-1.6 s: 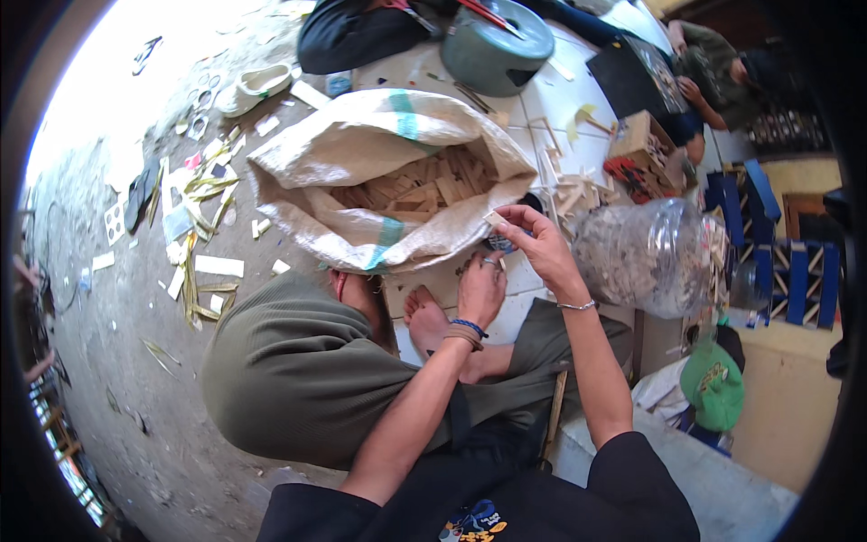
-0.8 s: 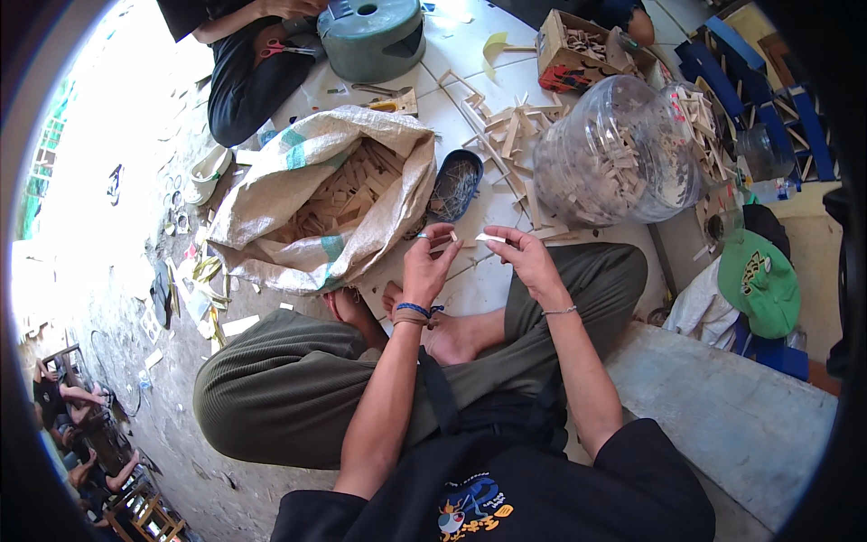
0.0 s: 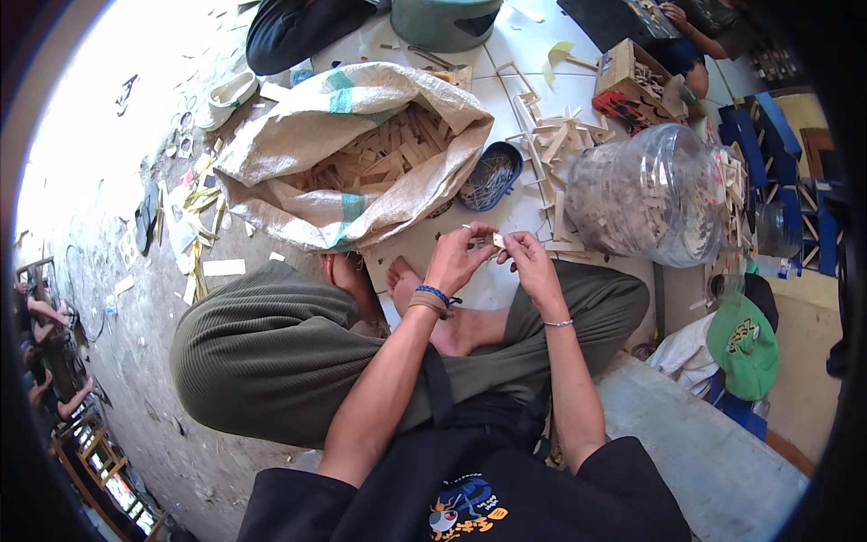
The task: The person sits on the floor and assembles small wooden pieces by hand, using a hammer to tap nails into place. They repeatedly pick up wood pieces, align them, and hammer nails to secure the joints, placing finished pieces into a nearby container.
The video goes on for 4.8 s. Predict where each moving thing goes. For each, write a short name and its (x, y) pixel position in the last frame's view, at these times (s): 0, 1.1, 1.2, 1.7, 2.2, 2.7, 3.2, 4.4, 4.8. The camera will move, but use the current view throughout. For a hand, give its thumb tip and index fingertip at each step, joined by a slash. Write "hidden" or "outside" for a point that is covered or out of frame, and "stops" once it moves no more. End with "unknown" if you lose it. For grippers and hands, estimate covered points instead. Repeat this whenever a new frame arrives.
small wood block: (486, 241) (486, 245) (489, 243) (494, 244) (499, 246) (504, 247) (500, 252) (495, 251) (504, 250)
small pale wood slat: hidden hidden hidden hidden hidden (421, 157) (518, 245) (507, 251) hidden
left hand: (494, 248)/(491, 230) (500, 252)/(496, 232) (502, 251)/(498, 231) (512, 249)/(505, 235) (515, 246)/(514, 243) (516, 260)/(510, 243) (502, 263)/(498, 245) (502, 258)/(502, 243) (511, 253)/(507, 242)
right hand: (507, 237)/(501, 243) (507, 239)/(502, 242) (511, 239)/(508, 243) (424, 157)/(419, 148) (392, 148)/(383, 136) (430, 164)/(434, 156) (522, 249)/(518, 238) (509, 252)/(512, 249) (473, 200)/(476, 195)

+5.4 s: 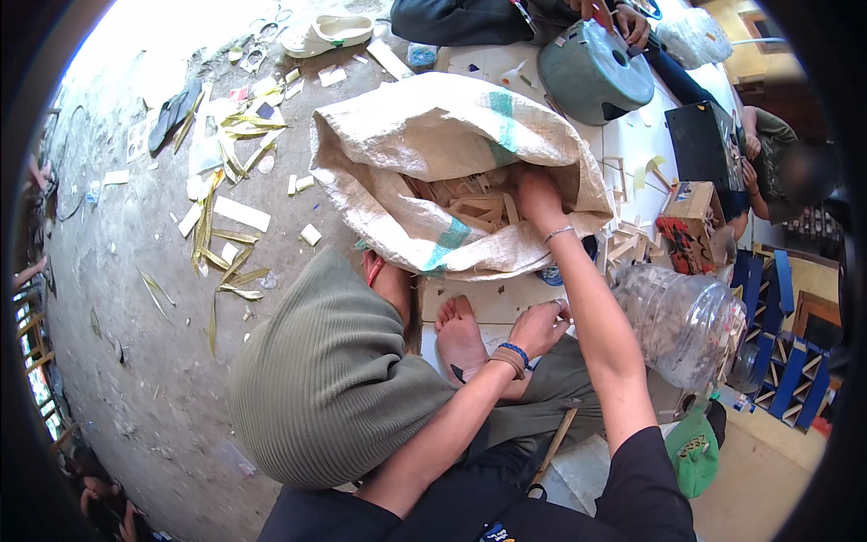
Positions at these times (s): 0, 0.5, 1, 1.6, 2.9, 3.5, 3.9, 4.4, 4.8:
short flat wood slat: hidden hidden hidden (567, 318) (502, 311) (497, 311) (504, 309) (514, 307) (518, 308)
left hand: (564, 321)/(564, 315) (567, 323)/(567, 315) (565, 321)/(563, 313) (530, 288)/(525, 264) (500, 310)/(497, 302) (493, 308)/(484, 301) (495, 306)/(491, 298) (509, 309)/(509, 303) (511, 314)/(516, 305)
right hand: (514, 181)/(513, 172) (486, 202)/(487, 185) (491, 202)/(492, 190) (577, 316)/(572, 308) (508, 313)/(510, 310) (505, 315)/(506, 313) (496, 311)/(499, 308) (511, 314)/(521, 312) (518, 315)/(524, 316)

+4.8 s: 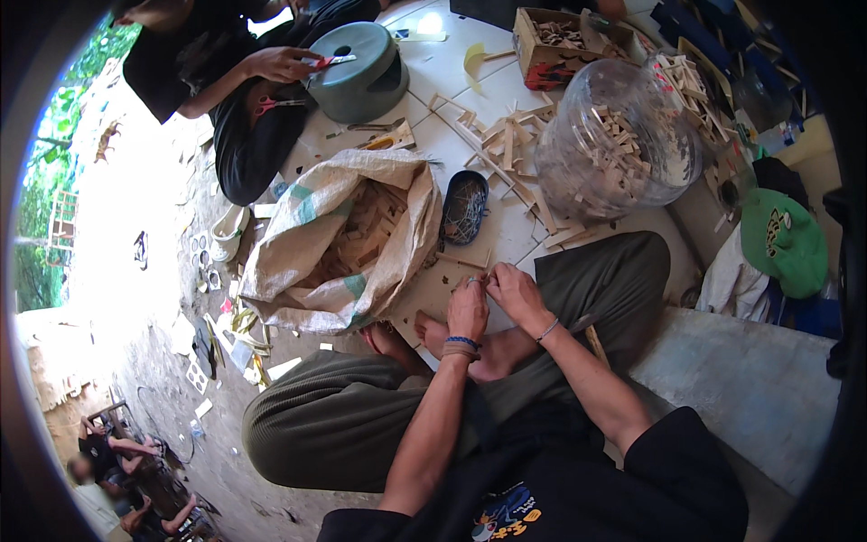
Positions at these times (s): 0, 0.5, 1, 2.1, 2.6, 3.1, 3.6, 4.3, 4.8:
short flat wood slat: (485, 276) (483, 267) (483, 263) (529, 264) (508, 260) stops
long thin wood strip: (461, 260) (461, 260) (461, 260) (467, 270) (479, 277) (487, 263) stops
left hand: (483, 286)/(484, 275) (470, 267)/(465, 262) (489, 267)/(482, 262) (464, 260)/(447, 254) (482, 262)/(480, 246) (499, 265)/(492, 252) (503, 267)/(501, 252) (506, 268)/(504, 251) (507, 274)/(496, 247)
right hand: (489, 281)/(497, 277) (488, 259)/(495, 256) (485, 249)/(488, 248) (527, 265)/(526, 257) (513, 257)/(509, 251) (514, 253)/(508, 253) (509, 259)/(506, 260) (509, 259)/(508, 255) (512, 256)/(511, 253)

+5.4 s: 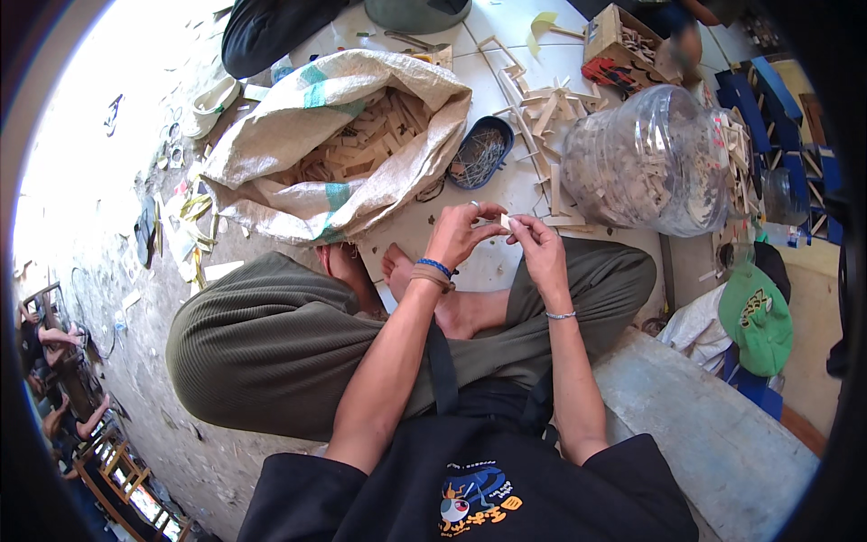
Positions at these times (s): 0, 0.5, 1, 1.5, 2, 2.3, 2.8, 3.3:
short flat wood slat: (507, 222) (508, 223) (508, 223) (510, 222) (518, 232) (523, 231) stops
long thin wood strip: (493, 224) (494, 225) (495, 225) (496, 222) (503, 227) (506, 227) stops
left hand: (504, 228)/(500, 212) (504, 228)/(499, 213) (505, 229)/(500, 212) (506, 225)/(503, 217) (506, 222)/(506, 217) (509, 224)/(509, 220) (518, 222)/(516, 218) (518, 221)/(519, 218)
right hand: (514, 222)/(509, 220) (515, 223)/(510, 220) (515, 223)/(511, 220) (515, 224)/(512, 220) (523, 193)/(523, 191) (488, 153)/(489, 151) (481, 153)/(488, 148) (501, 161)/(512, 156)

